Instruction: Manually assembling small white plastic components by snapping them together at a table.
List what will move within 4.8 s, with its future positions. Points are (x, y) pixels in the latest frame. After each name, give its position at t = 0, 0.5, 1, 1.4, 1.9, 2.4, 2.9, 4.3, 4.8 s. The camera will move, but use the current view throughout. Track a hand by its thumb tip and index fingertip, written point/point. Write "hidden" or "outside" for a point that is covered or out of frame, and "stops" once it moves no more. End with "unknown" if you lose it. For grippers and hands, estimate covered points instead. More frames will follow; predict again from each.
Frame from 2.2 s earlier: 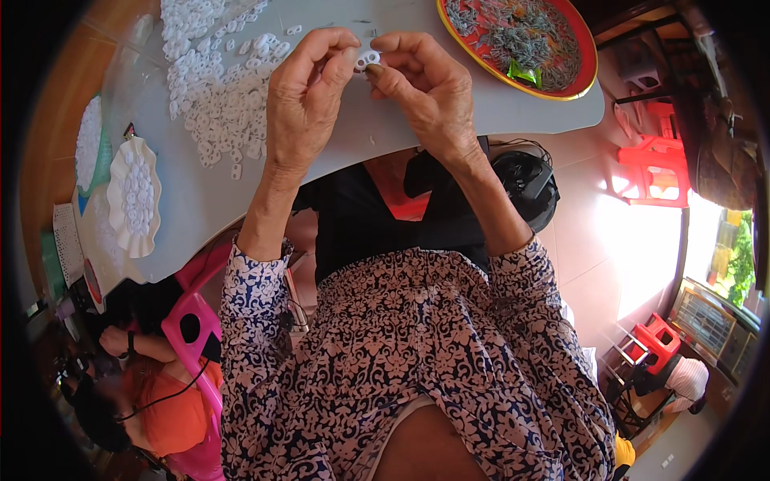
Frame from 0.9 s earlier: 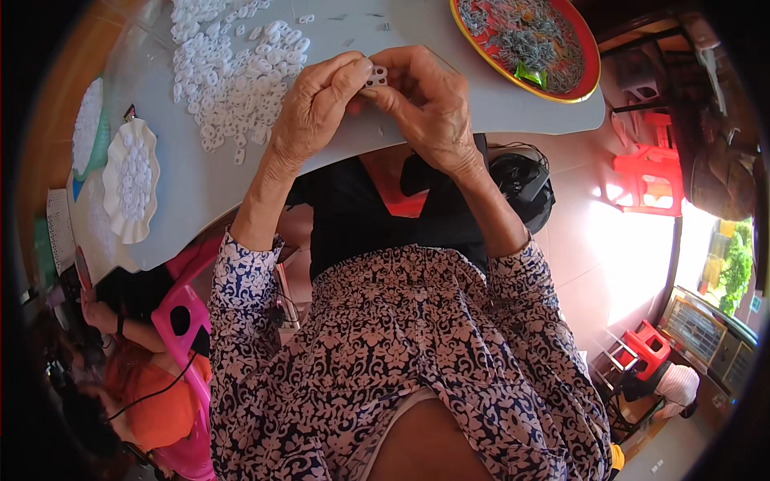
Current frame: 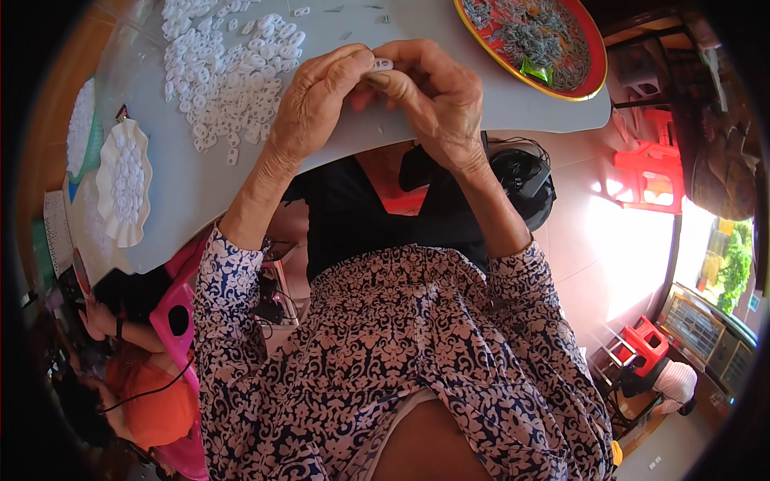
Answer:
small metal spring clip: hidden hidden hidden hidden hidden hidden hidden (328, 24) (341, 53)
left hand: (366, 55)/(368, 82) (378, 66)/(372, 80) (364, 54)/(369, 78) (366, 56)/(369, 80) (368, 57)/(371, 80) (379, 61)/(371, 84) (369, 87)/(373, 107) (324, 67)/(341, 77) (329, 66)/(340, 70)
right hand: (380, 70)/(380, 59) (392, 59)/(383, 58) (377, 77)/(374, 62) (371, 83)/(380, 66) (372, 84)/(381, 66) (391, 67)/(390, 56) outside (334, 21)/(333, 25) (349, 53)/(343, 59)

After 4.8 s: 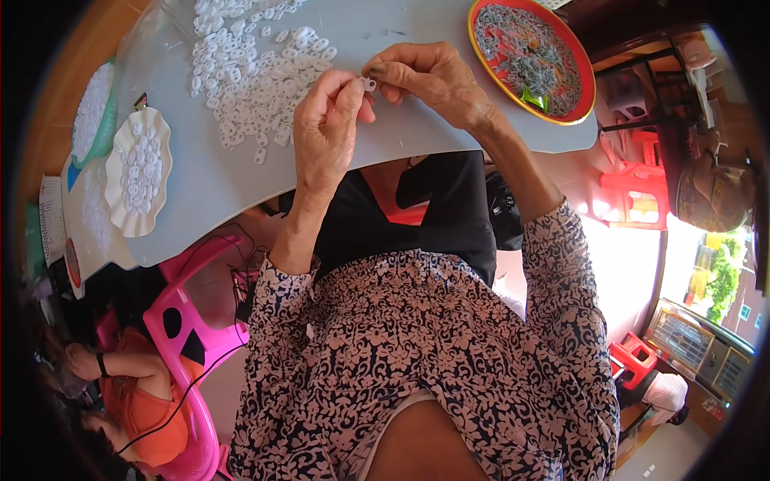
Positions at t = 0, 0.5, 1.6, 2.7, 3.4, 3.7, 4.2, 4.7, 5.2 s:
white two-hole plastic plate: (368, 84) (363, 89) (384, 94) (389, 104) (393, 103) (393, 104) (393, 99) (395, 97) hidden
small metal spring clip: (367, 71) (366, 87) hidden (391, 92) (390, 92) (392, 95) (398, 91) stops
left hand: (357, 82)/(365, 87) (350, 81)/(373, 99) (373, 92)/(383, 95) (381, 104)/(383, 105) (385, 102)/(389, 100) (390, 105)/(396, 101) (388, 105)/(390, 101) (394, 103)/(394, 103) (308, 66)/(310, 52)
right hand: (376, 72)/(368, 77) (376, 87)/(366, 80) (370, 26)/(371, 22) (398, 88)/(393, 70) (400, 92)/(396, 89) (399, 91)/(396, 93) (404, 84)/(399, 92) (401, 91)/(399, 93) (400, 96)/(397, 93)

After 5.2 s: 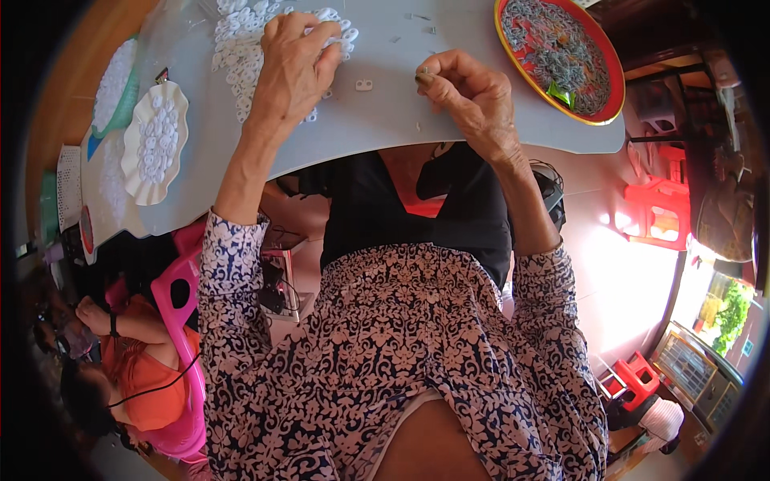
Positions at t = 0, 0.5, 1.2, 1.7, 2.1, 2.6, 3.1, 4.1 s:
white two-hole plastic plate: hidden hidden (419, 69) (428, 69) (434, 63) (432, 67) (429, 67) (424, 72)
white oval plastic cap: hidden (357, 30) (413, 50) (417, 50) (419, 50) (422, 45) (427, 48) (427, 62)
left hand: (331, 46)/(334, 33) (346, 40)/(354, 23) (407, 53)/(414, 56) (410, 55)/(418, 69) (410, 44)/(422, 64) (408, 42)/(418, 59) (413, 41)/(418, 62) (414, 52)/(417, 68)
right hand: (424, 80)/(421, 78) (422, 81)/(421, 80) (435, 72)/(427, 69) (444, 65)/(436, 62) (434, 71)/(431, 64) (432, 74)/(443, 65) (432, 73)/(446, 56) (432, 77)/(439, 57)

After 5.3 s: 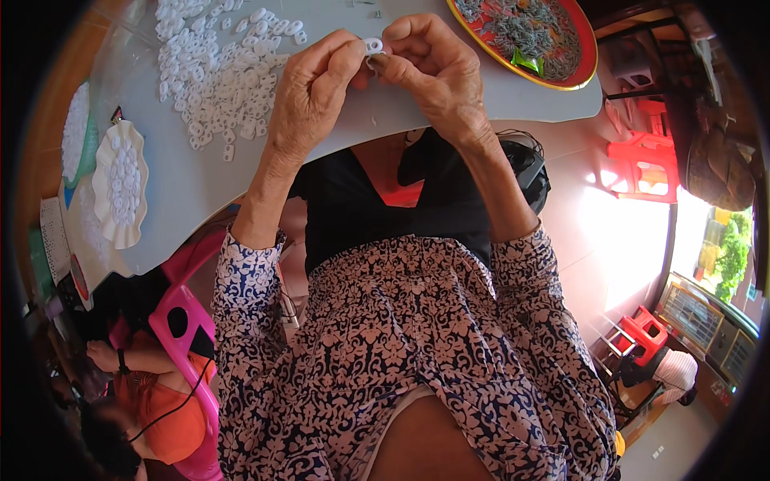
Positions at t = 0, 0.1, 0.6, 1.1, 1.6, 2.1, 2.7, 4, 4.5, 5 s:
left hand: (361, 42)/(366, 58) (359, 43)/(362, 58) (352, 45)/(362, 62) (357, 51)/(360, 69) (358, 52)/(365, 71) (356, 56)/(363, 68) (364, 55)/(364, 75) (381, 101)/(380, 113) (319, 103)/(316, 97) (310, 98)/(306, 89)
right hand: (380, 57)/(389, 38) (382, 57)/(390, 40) (365, 75)/(366, 40) (363, 76)/(368, 52) (369, 75)/(376, 55) (370, 76)/(379, 61) (387, 58)/(378, 54) (364, 31)/(365, 32) (325, 36)/(323, 29) (334, 75)/(334, 69)

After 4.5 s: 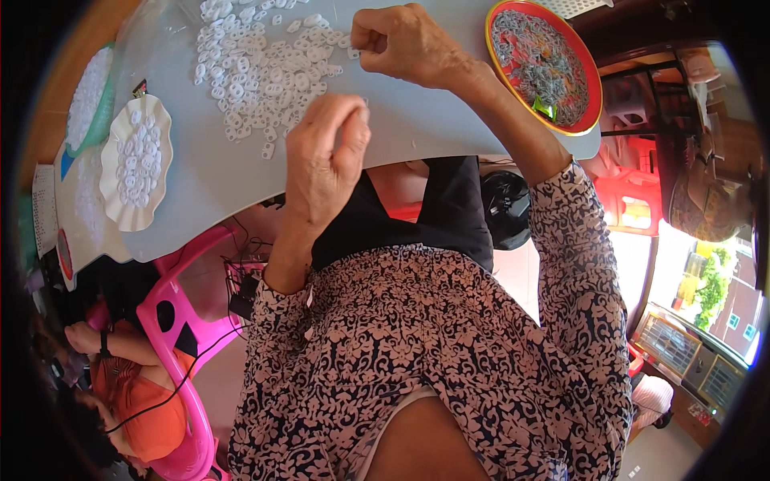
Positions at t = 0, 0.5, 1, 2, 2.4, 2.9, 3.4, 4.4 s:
white two-hole plastic plate: (357, 100) (357, 97) (371, 99) (377, 98) (381, 99) (384, 101) stops
small metal spring clip: hidden (365, 90) (371, 88) (386, 86) (385, 88) (382, 90) stops
left hand: (365, 118)/(363, 112) (348, 111)/(347, 101) (362, 97)/(360, 93) (368, 92)/(371, 97) (375, 92)/(375, 100) (377, 96)/(376, 106) (381, 101)/(383, 109) (378, 100)/(383, 106)
right hand: (371, 53)/(369, 47) (377, 93)/(376, 88) (384, 94)/(375, 85) (394, 82)/(386, 60) (392, 84)/(389, 61) (391, 87)/(385, 75) (392, 90)/(389, 91) (389, 89)/(386, 93)

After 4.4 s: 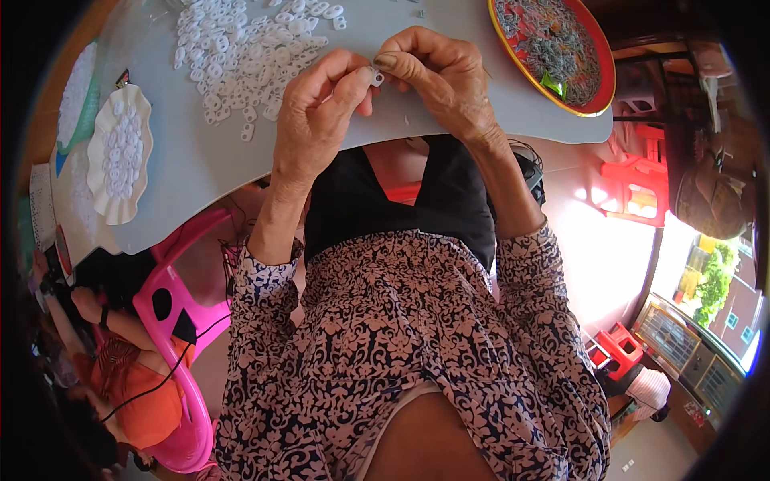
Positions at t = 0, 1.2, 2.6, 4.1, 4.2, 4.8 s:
white two-hole plastic plate: (375, 77) (381, 74) (347, 56) (372, 64) (372, 65) (376, 55)
left hand: (367, 71)/(374, 79) (374, 71)/(377, 77) (359, 66)/(387, 68) (365, 67)/(374, 88) (363, 66)/(375, 87) (368, 63)/(390, 68)
right hand: (379, 59)/(377, 64) (381, 59)/(382, 62) (376, 74)/(365, 63) (386, 61)/(378, 61) stops

